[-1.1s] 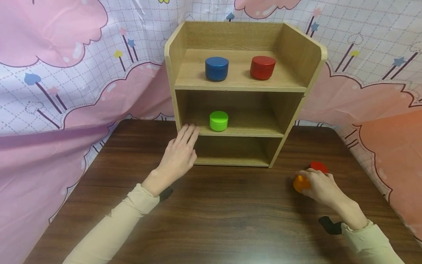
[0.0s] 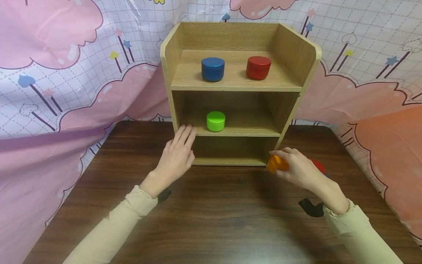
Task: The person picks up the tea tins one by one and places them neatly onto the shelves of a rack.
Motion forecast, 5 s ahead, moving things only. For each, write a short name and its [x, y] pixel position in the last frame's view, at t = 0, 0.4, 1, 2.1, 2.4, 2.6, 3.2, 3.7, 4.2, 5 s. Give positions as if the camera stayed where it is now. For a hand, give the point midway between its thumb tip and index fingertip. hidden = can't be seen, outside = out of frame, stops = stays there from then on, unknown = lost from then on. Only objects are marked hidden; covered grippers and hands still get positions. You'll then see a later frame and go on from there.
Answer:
orange round tea tin: [278, 164] [268, 151] [257, 128] [250, 119] stops
right hand: [275, 161] [265, 148] [254, 126] [248, 118] [247, 118] [248, 117] [260, 123] [286, 139] [311, 145] [310, 163]

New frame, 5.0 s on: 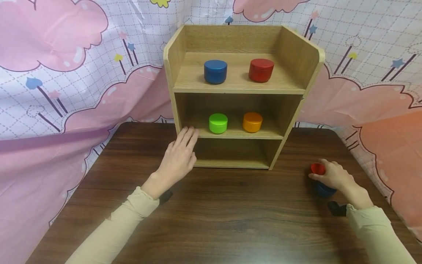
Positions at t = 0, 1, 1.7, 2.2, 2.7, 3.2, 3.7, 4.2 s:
red round tea tin: [317, 172] [309, 165] [295, 162] [287, 165] [273, 161] [256, 158] [241, 155] [224, 154]
right hand: [314, 166] [305, 161] [291, 160] [283, 164] [269, 161] [254, 157] [238, 154] [222, 152]

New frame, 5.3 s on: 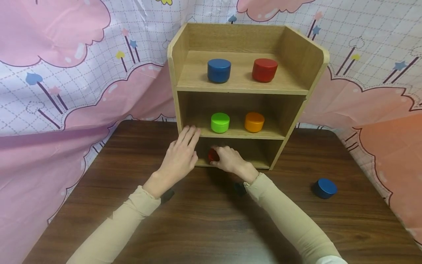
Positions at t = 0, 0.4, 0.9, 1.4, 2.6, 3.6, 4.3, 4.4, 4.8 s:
blue round tea tin: [325, 188] [325, 188] [325, 188] [325, 188] [322, 186] [305, 179] [284, 173] [280, 172] [263, 164]
right hand: [214, 155] [221, 153] [247, 162] [282, 163] [316, 181] [300, 175] [279, 169] [276, 168] [259, 161]

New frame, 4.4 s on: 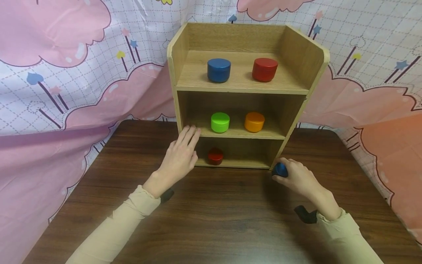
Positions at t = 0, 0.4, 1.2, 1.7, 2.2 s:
blue round tea tin: [280, 172] [263, 164] [248, 154] [246, 154] hidden
right hand: [276, 168] [259, 161] [245, 153] [243, 153] unknown

